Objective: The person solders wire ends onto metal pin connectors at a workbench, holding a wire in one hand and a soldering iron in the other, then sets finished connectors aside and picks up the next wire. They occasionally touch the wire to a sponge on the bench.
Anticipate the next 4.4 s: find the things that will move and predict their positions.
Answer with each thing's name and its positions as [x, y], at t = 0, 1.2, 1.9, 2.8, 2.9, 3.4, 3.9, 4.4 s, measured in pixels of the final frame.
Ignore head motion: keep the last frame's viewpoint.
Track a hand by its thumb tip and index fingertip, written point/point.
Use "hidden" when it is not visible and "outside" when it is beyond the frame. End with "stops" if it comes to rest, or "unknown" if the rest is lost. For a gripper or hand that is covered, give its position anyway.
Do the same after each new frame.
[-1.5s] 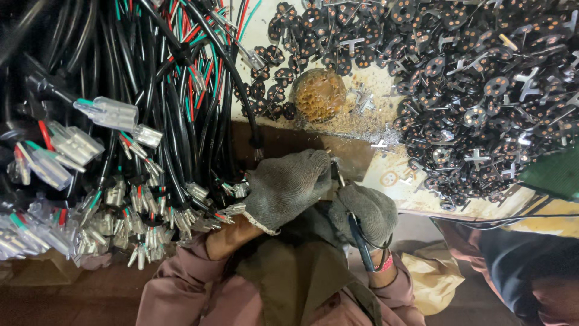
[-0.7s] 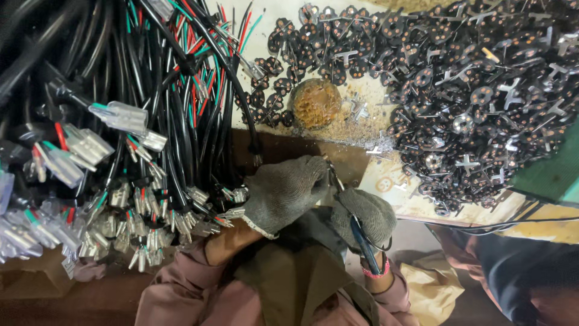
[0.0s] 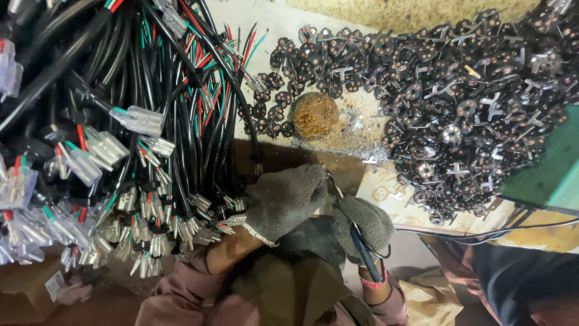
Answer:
blue-handled soldering iron: [354, 230] [399, 241] [360, 215] [374, 223] [374, 228] [373, 216] [387, 231] [382, 223]
black cable with red and green wires: hidden hidden hidden [319, 194] [313, 189] [320, 190] [327, 187] [322, 176]
round black pin connector: [326, 171] [330, 181] hidden [337, 183] [320, 165] [326, 169] [328, 169] [319, 150]
left hand: [323, 192]/[316, 188] [326, 193]/[320, 189] [330, 192]/[321, 183] [326, 200]/[324, 197] [318, 199]/[317, 194] [321, 195]/[319, 188] [326, 189]/[324, 187] [327, 176]/[324, 166]
right hand: [338, 221]/[347, 207] [392, 215]/[379, 212] [347, 191]/[363, 181] [336, 207]/[356, 201] [338, 204]/[360, 200] [338, 195]/[352, 181] [356, 197]/[358, 192] [353, 189]/[363, 188]

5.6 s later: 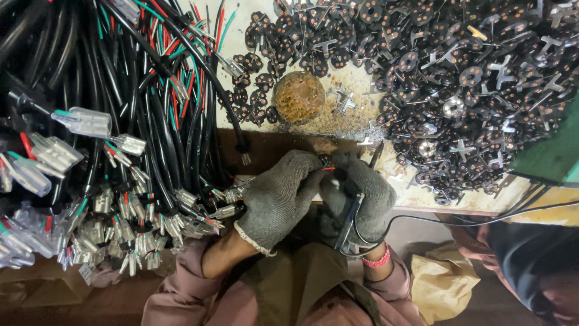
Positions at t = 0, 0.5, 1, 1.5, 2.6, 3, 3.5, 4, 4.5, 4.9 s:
blue-handled soldering iron: [357, 199] [360, 196] [361, 219] [359, 221] [355, 219] [352, 220] [355, 217] [404, 215] [402, 167] [364, 194]
round black pin connector: [326, 160] [327, 161] [327, 159] [327, 161] [328, 162] [328, 160] [328, 158] [328, 159] [309, 152] [309, 156]
left hand: [322, 178]/[318, 168] [320, 176]/[318, 164] [322, 169]/[319, 162] [328, 184]/[320, 169] [327, 176]/[320, 167] [327, 182]/[319, 169] [325, 180]/[320, 165] [317, 174]/[316, 168] [304, 161]/[305, 154] [305, 163]/[304, 157]
right hand: [327, 180]/[346, 166] [325, 177]/[351, 163] [346, 200]/[356, 190] [343, 208]/[353, 193] [343, 208]/[344, 197] [339, 204]/[344, 196] [337, 200]/[347, 189] [377, 195]/[385, 190] [375, 136]/[380, 131] [351, 173]/[352, 152]

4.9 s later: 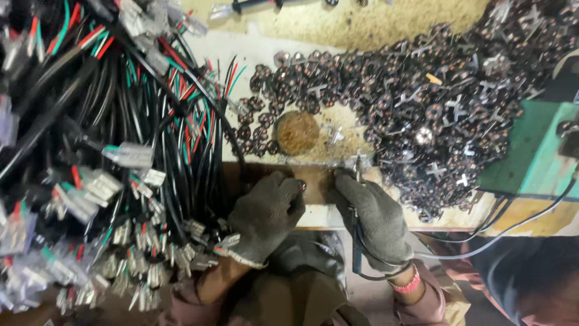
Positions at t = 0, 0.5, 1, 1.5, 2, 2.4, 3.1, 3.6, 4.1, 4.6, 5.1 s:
blue-handled soldering iron: [356, 217] [321, 234] [372, 240] [349, 220] [366, 216] [381, 212] [378, 207] [375, 205] [380, 212] [423, 209] [372, 224]
black cable with red and green wires: hidden hidden hidden [304, 203] [332, 89] outside outside outside outside outside hidden
black cable with red and green wires: [217, 110] [217, 110] [217, 110] [217, 110] [217, 110] [217, 110] [217, 110] [206, 96] [252, 215] [289, 259] [296, 229]
round black pin connector: [302, 186] [300, 185] [317, 189] [315, 193] [356, 10] hidden hidden hidden hidden hidden hidden
left hand: [299, 192]/[298, 187] [300, 193]/[294, 190] [315, 203]/[311, 197] [294, 218]/[292, 206] [405, 253]/[419, 207] [228, 154]/[214, 127] [327, 4]/outside [251, 162]/[231, 122] [263, 225]/[252, 197] [288, 274]/[292, 255] [316, 220]/[316, 212]
right hand: [342, 199]/[342, 180] [323, 212]/[320, 200] [347, 220]/[355, 206] [332, 203]/[338, 186] [353, 203]/[347, 206] [366, 193]/[351, 204] [362, 182]/[375, 175] [361, 188]/[369, 175] [370, 191]/[377, 179] [383, 198]/[383, 179] [334, 213]/[359, 187]

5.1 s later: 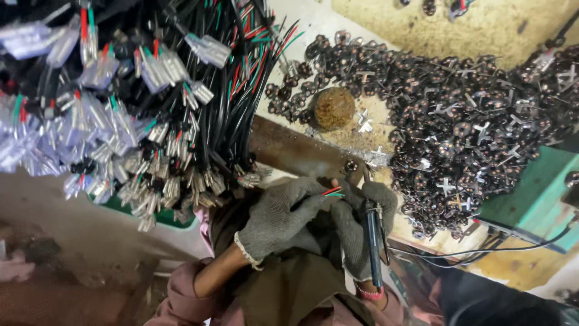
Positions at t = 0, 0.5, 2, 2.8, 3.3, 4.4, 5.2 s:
blue-handled soldering iron: [373, 225] [372, 228] [379, 231] [365, 214] [355, 241] [346, 238] [350, 237]
black cable with red and green wires: [312, 197] [322, 197] [326, 203] [319, 167] [329, 173] hidden hidden
round black pin connector: [351, 166] [351, 166] [351, 166] [347, 174] [335, 171] [335, 173] [337, 175]
left hand: [322, 204]/[323, 198] [319, 203]/[321, 190] [329, 210]/[328, 199] [321, 174]/[316, 167] [320, 186]/[317, 181] [326, 190]/[318, 185] [322, 190]/[322, 183]
right hand: [339, 205]/[371, 186] [332, 211]/[341, 199] [341, 213]/[352, 203] [341, 188]/[365, 185] [344, 222]/[354, 206] [335, 231]/[346, 221] [328, 217]/[339, 211]

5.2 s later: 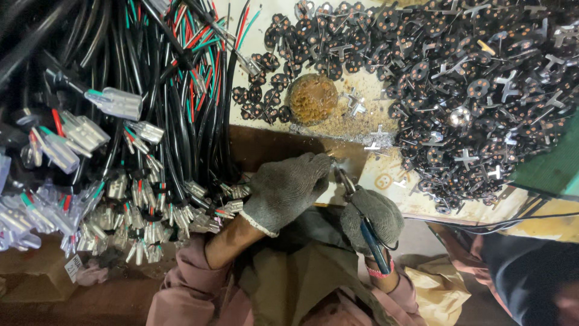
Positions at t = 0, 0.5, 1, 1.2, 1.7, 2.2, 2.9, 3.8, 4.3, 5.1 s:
blue-handled soldering iron: [365, 222] [354, 224] [357, 221] [356, 223] [368, 219] [386, 206] [386, 206] [365, 211] [379, 204] [388, 209]
black cable with red and green wires: hidden hidden hidden hidden hidden hidden hidden [307, 180] [315, 186] [329, 178]
round black pin connector: [335, 164] [333, 162] [331, 159] [330, 159] [335, 161] [324, 166] [330, 170] [325, 163] [313, 156] [323, 157]
left hand: [325, 178]/[324, 170] [328, 183]/[322, 177] [327, 182]/[323, 171] [326, 182]/[322, 176] [327, 176]/[321, 172] [320, 178]/[314, 176] [324, 182]/[318, 180] [317, 182]/[314, 166] [315, 194]/[317, 183] [327, 183]/[323, 180]
right hand: [338, 203]/[347, 197] [340, 204]/[349, 200] [340, 205]/[349, 197] [342, 208]/[351, 199] [346, 204]/[354, 195] [359, 193]/[364, 192] [360, 184]/[380, 176] [334, 191]/[350, 183] [338, 200]/[374, 179] [350, 188]/[380, 184]

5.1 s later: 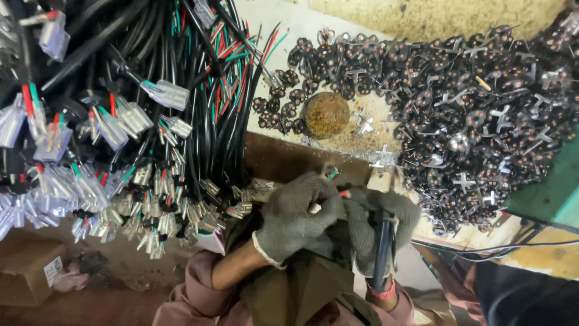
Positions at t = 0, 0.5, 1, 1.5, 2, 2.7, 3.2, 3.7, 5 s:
blue-handled soldering iron: [387, 228] [384, 226] [363, 221] [364, 221] [369, 217] [366, 243] [355, 241] stops
black cable with red and green wires: [333, 193] [304, 140] [329, 205] [333, 190] [332, 183] [333, 184] hidden hidden hidden
round black pin connector: [330, 172] [291, 116] [335, 190] [339, 185] stops
left hand: [332, 197]/[328, 194] [314, 149]/[308, 145] [334, 212]/[327, 205] [330, 201]/[326, 190] [332, 194]/[329, 182] [329, 193]/[327, 183] [333, 199]/[334, 186] [335, 189]/[331, 182] [333, 197]/[330, 186]
right hand: [352, 206]/[382, 204] [356, 201]/[383, 199] [346, 205]/[355, 191] [338, 201]/[353, 186] [336, 195]/[353, 184] [352, 232]/[369, 213] [342, 234]/[357, 215] [341, 225]/[356, 212] [340, 225]/[351, 218]

